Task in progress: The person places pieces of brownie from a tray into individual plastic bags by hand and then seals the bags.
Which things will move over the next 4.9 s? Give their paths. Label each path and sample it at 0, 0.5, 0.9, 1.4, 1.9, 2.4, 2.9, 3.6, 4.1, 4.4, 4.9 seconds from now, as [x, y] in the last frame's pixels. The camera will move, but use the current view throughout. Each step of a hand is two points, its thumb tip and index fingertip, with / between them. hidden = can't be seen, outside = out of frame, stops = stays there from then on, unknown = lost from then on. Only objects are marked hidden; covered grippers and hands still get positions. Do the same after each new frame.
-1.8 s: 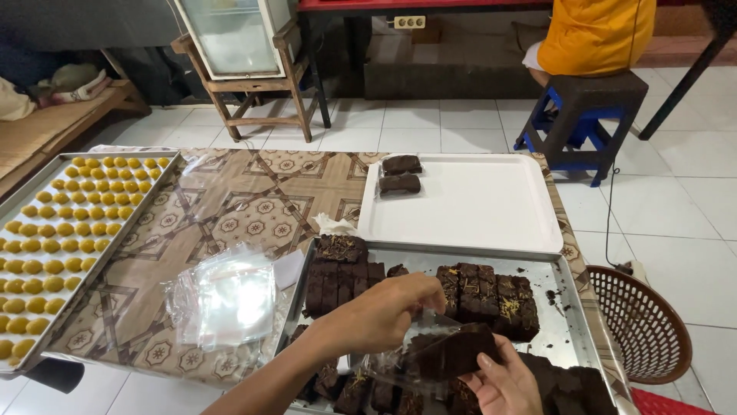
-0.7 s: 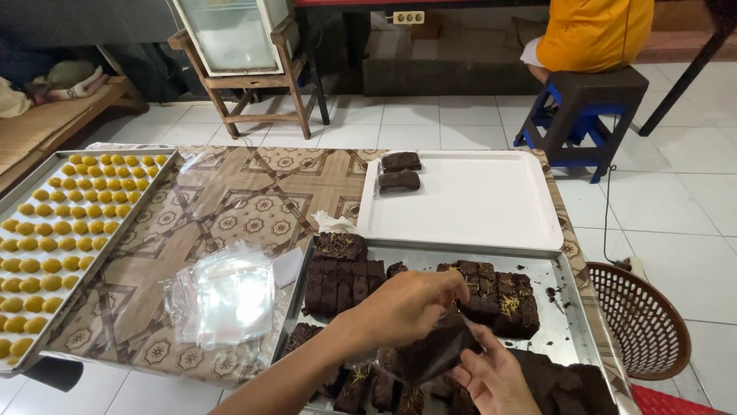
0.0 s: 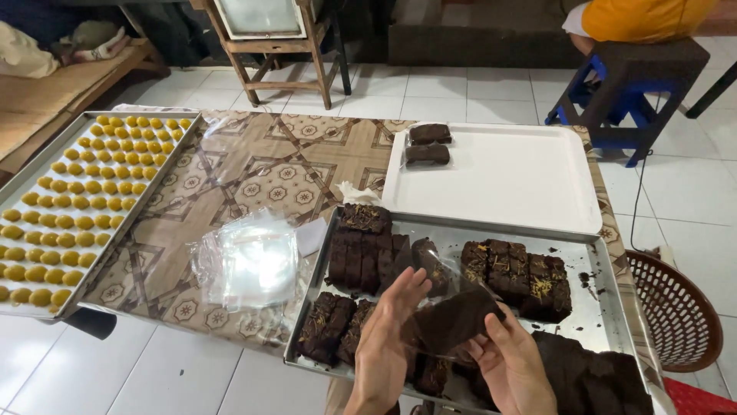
chocolate brownie slice: [454, 319] [457, 318] [468, 337] [459, 369] [460, 363] [457, 365] [460, 365] [466, 371] [468, 374] [475, 371] [485, 311]
clear plastic bag: [447, 305] [443, 304] [460, 343] [445, 387] [452, 387] [452, 383] [452, 380] [456, 377] [451, 380] [457, 372] [477, 309]
left hand: [384, 298]/[412, 268] [410, 299]/[433, 278] [349, 320]/[434, 291] [407, 315]/[445, 325] [424, 305]/[450, 328] [425, 316]/[461, 306] [434, 308]/[469, 299] [439, 301]/[477, 292] [449, 288]/[491, 290] [461, 283]/[499, 284] [382, 304]/[464, 282]
right hand: [490, 312]/[485, 301] [498, 321]/[475, 296] [497, 324]/[477, 302] [449, 334]/[436, 322] [449, 351]/[432, 325] [454, 355]/[432, 327] [458, 356]/[435, 323] [465, 342]/[459, 343] [474, 343]/[475, 356] [478, 321]/[475, 336] [525, 279]/[518, 291]

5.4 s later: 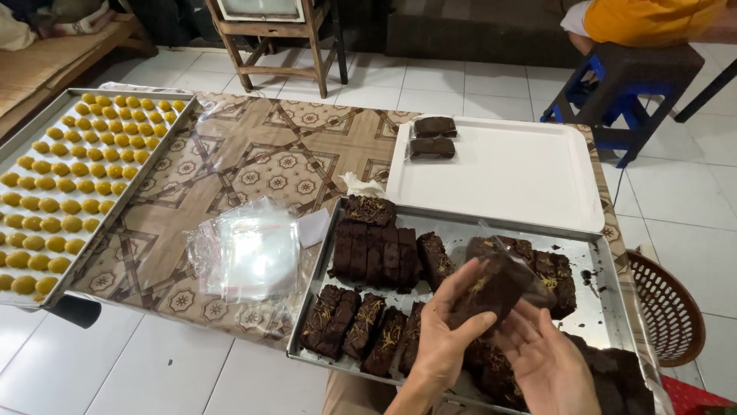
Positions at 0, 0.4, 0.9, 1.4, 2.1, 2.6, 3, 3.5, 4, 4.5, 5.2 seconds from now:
chocolate brownie slice: [489, 295] [490, 295] [477, 284] [489, 300] [498, 289] [483, 284] [472, 296] [478, 382] [498, 394] [492, 379] [477, 363]
clear plastic bag: [497, 286] [496, 289] [478, 273] [498, 290] [503, 281] [486, 281] [479, 288] [479, 365] [500, 370] [500, 354] [499, 339]
left hand: [494, 314]/[478, 261] [500, 322]/[486, 265] [484, 304]/[469, 266] [489, 333]/[486, 275] [457, 322]/[458, 320] [455, 333]/[457, 307] [450, 353]/[456, 301] [475, 324]/[483, 336] [488, 318]/[482, 338] [483, 307]/[479, 329] [486, 303]/[480, 322]
right hand: [546, 311]/[511, 297] [553, 316]/[509, 307] [521, 336]/[498, 295] [521, 316]/[496, 306] [518, 315]/[500, 299] [514, 316]/[494, 303] [509, 318]/[487, 301] [499, 349]/[470, 351] [506, 345]/[492, 365] [501, 349]/[473, 344] [500, 351]/[467, 351]

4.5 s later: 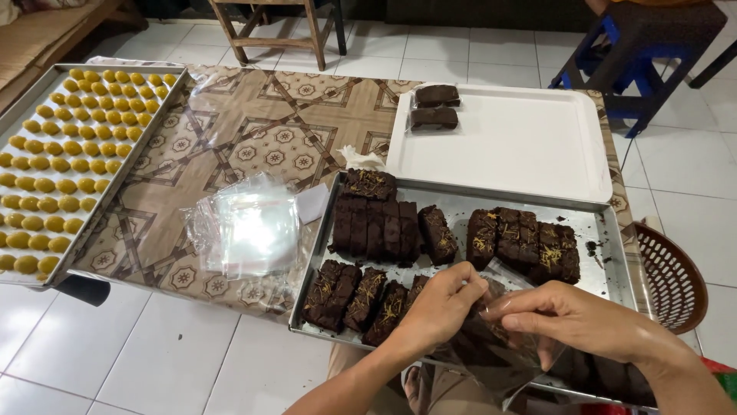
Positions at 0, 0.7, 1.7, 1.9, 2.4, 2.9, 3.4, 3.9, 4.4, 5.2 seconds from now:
chocolate brownie slice: [493, 349] [478, 334] [473, 341] [477, 329] [488, 335] [502, 340] [498, 344] [500, 340] [480, 303] [479, 286]
clear plastic bag: [501, 325] [500, 311] [482, 310] [489, 304] [502, 303] [511, 308] [510, 307] [509, 310] [514, 298] [509, 292]
left hand: [485, 279]/[480, 301] [487, 275]/[481, 294] [471, 316]/[474, 290] [467, 305]/[470, 284] [472, 288]/[473, 298] [487, 288]/[484, 299] [480, 282]/[472, 297] [476, 272]/[475, 275] [495, 304]/[490, 283] [497, 303]/[490, 273]
right hand: [502, 320]/[474, 316] [501, 322]/[468, 323] [512, 316]/[492, 277] [578, 288]/[575, 253] [538, 307]/[530, 303] [549, 303]/[529, 304] [535, 313]/[528, 305] [537, 324]/[539, 315] [566, 313]/[571, 294] [558, 309]/[543, 287]

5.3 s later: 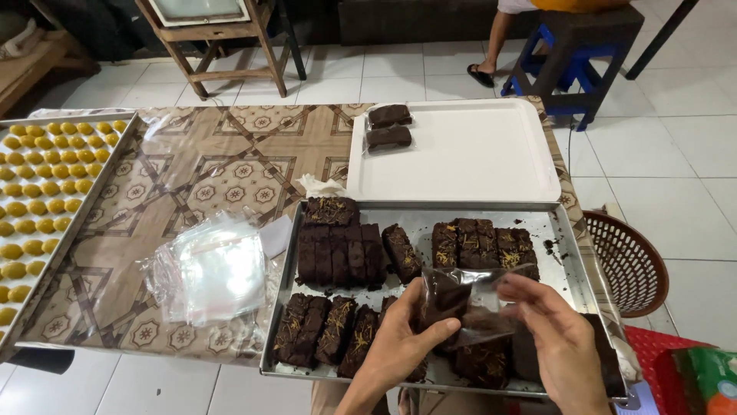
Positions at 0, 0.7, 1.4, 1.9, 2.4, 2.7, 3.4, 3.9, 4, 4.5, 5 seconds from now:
chocolate brownie slice: [443, 300] [463, 274] [449, 268] [434, 282] [440, 341] [454, 338] [456, 334] [457, 331] [458, 331] [455, 330] [451, 330]
clear plastic bag: [470, 304] [477, 281] [467, 278] [459, 286] [465, 305] [468, 305] [461, 329] [465, 310] [464, 309] [455, 325] [463, 326]
thin plastic peel-off strip: hidden hidden hidden hidden hidden hidden hidden hidden [491, 280] [508, 274] [522, 269]
left hand: [457, 317]/[451, 285] [458, 303]/[451, 250] [449, 297]/[435, 260] [430, 311]/[420, 274] [458, 309]/[458, 302] [445, 297]/[454, 297] [452, 299]/[458, 284] [448, 301]/[455, 291] [446, 299]/[451, 291] [453, 302]/[457, 283] [455, 303]/[461, 287]
right hand: [523, 306]/[508, 278] [498, 308]/[464, 290] [487, 303]/[460, 286] [493, 281]/[478, 285] [463, 320]/[478, 331] [463, 313]/[459, 312] [459, 301]/[456, 278] [491, 270]/[484, 269] [515, 258]/[506, 257] [455, 290]/[455, 279] [473, 284]/[462, 281]

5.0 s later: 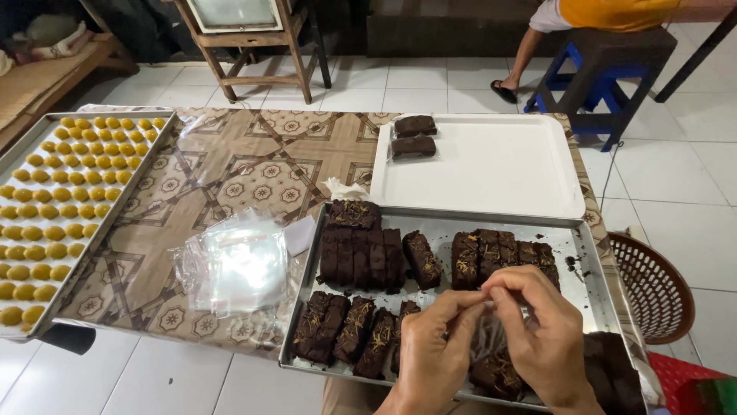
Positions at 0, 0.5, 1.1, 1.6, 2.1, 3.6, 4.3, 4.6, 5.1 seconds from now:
chocolate brownie slice: [475, 335] [472, 334] [477, 335] [473, 338] [476, 337] [480, 339] [447, 345] [478, 334] [497, 390]
clear plastic bag: [487, 332] [490, 321] [493, 322] [496, 327] [499, 326] [503, 330] [474, 323] [490, 337] [497, 392]
thin plastic peel-off strip: [546, 282] [558, 279] [615, 273] [573, 272] [582, 292] hidden hidden hidden hidden
left hand: [480, 308]/[486, 294] [462, 316]/[467, 300] [458, 321]/[464, 304] [457, 320]/[464, 305] [459, 319]/[466, 304] [464, 321]/[471, 308] [437, 304]/[442, 295] [457, 383]/[470, 358] [490, 385]/[508, 351]
right hand: [498, 292]/[487, 288] [597, 264]/[589, 263] [631, 283]/[627, 266] [571, 285]/[570, 284] [589, 290]/[592, 283] [680, 290]/[670, 273] [494, 332]/[487, 297] [518, 312]/[512, 320] [499, 360]/[491, 376]

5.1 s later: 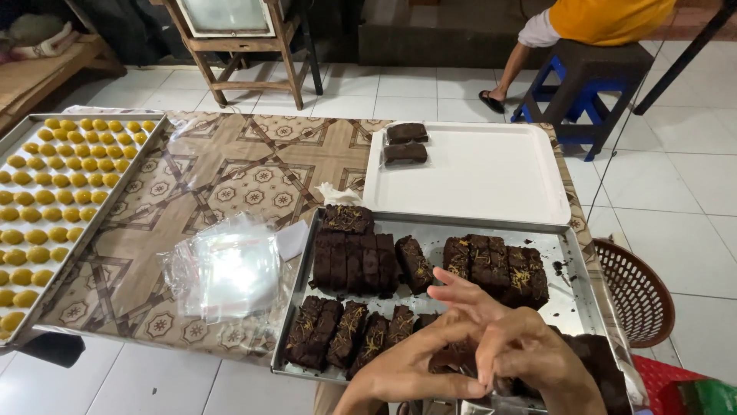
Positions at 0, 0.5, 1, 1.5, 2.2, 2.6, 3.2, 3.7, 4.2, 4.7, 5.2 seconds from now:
chocolate brownie slice: [489, 392] [470, 359] [465, 334] [470, 331] [478, 324] [483, 327] [484, 324] [482, 320] [480, 301] [477, 309] [490, 303]
clear plastic bag: [489, 394] [462, 334] [465, 314] [478, 314] [486, 303] [488, 303] [484, 300] [483, 301] [488, 289] [483, 296] [492, 296]
left hand: [482, 387]/[500, 354] [443, 316]/[435, 301] [434, 296]/[432, 293] [444, 286]/[441, 284] [442, 306]/[449, 295] [442, 291]/[449, 300] [451, 293]/[454, 300] [443, 289]/[438, 308] [435, 280]/[433, 298] [439, 281]/[434, 298] [458, 297]/[452, 308]
right hand: [492, 362]/[484, 378] [549, 323]/[479, 290] [492, 315]/[488, 314] [509, 307]/[501, 307] [524, 301]/[516, 302] [531, 294]/[536, 292] [529, 290]/[530, 290] [538, 285]/[524, 285] [558, 298]/[550, 270] [531, 296]/[524, 293] [537, 296]/[533, 304]

